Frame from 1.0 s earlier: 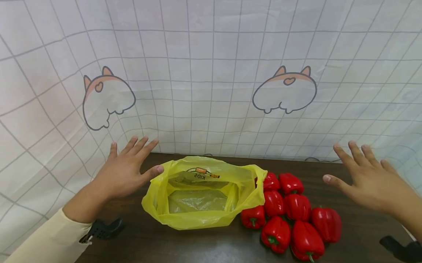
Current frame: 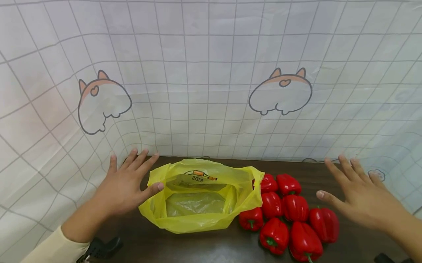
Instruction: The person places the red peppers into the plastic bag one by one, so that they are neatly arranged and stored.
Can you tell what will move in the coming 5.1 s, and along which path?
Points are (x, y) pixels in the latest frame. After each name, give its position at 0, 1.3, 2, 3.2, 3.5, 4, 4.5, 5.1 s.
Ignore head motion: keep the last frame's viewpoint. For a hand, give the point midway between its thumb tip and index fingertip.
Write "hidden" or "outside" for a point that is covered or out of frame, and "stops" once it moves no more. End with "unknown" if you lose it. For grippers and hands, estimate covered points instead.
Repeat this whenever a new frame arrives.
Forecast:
red bell pepper: (324, 224) (324, 224) (324, 224) (323, 223) (323, 223) (323, 217) (317, 206) (294, 195)
left hand: (162, 166) (153, 186) (153, 204) (151, 200) stops
right hand: (317, 173) (315, 192) (318, 204) (321, 223) (321, 223) (323, 217) (316, 205) (296, 196)

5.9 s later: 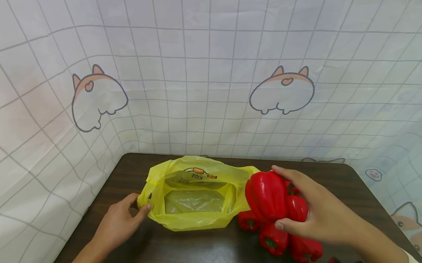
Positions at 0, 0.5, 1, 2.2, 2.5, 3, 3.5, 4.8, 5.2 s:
red bell pepper: (266, 196) (243, 190) (217, 190) (180, 194) (178, 195) (177, 196) (177, 202) (182, 204) (182, 204)
right hand: (271, 193) (248, 188) (222, 187) (183, 191) (181, 191) (180, 192) (179, 194) (201, 219) (227, 217)

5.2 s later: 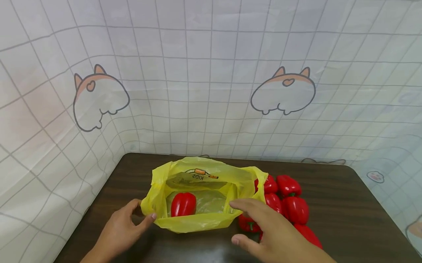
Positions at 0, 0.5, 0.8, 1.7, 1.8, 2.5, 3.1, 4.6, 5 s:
red bell pepper: (309, 236) (309, 236) (309, 236) (309, 236) (309, 236) (304, 245) (304, 245) (297, 242) (279, 244)
right hand: (229, 217) (265, 213) (279, 212) (301, 229) (302, 230) (303, 237) (305, 239) (296, 234) (283, 234)

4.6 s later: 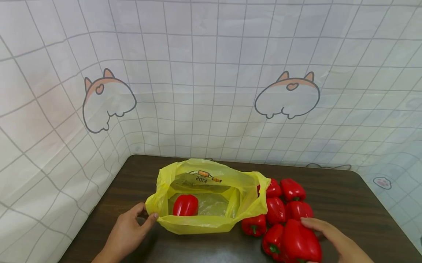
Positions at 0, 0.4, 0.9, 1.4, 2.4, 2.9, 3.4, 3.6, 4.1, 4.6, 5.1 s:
red bell pepper: (300, 242) (284, 242) (265, 241) (258, 243) (230, 220) (211, 211) (204, 197) (203, 195) (205, 191) (211, 203) (213, 202)
right hand: (300, 238) (287, 237) (267, 237) (261, 238) (232, 217) (213, 207) (206, 195) (205, 192) (206, 189) (208, 191) (207, 199)

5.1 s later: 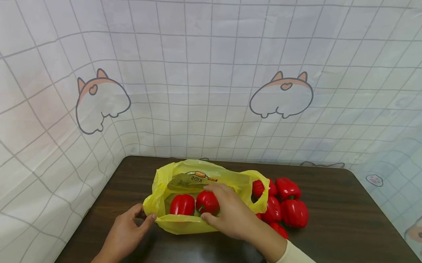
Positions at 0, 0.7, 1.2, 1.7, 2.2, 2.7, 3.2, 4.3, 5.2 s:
red bell pepper: (280, 231) (280, 231) (280, 231) (280, 231) (280, 231) (272, 239) (273, 240) (263, 239) (249, 229)
right hand: (203, 198) (219, 207) (239, 213) (262, 220) (276, 229) (274, 235) (273, 235) (265, 234) (250, 224)

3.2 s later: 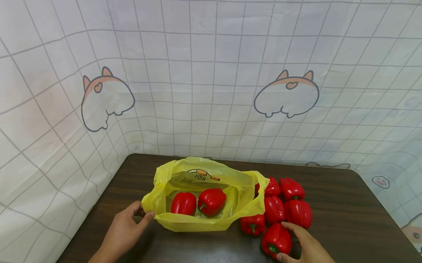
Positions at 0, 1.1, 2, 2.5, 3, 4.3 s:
red bell pepper: (276, 241) (266, 240) (253, 231) (235, 216) (216, 207) (198, 190)
right hand: (276, 236) (268, 235) (254, 225) (238, 211) (220, 204) (199, 187)

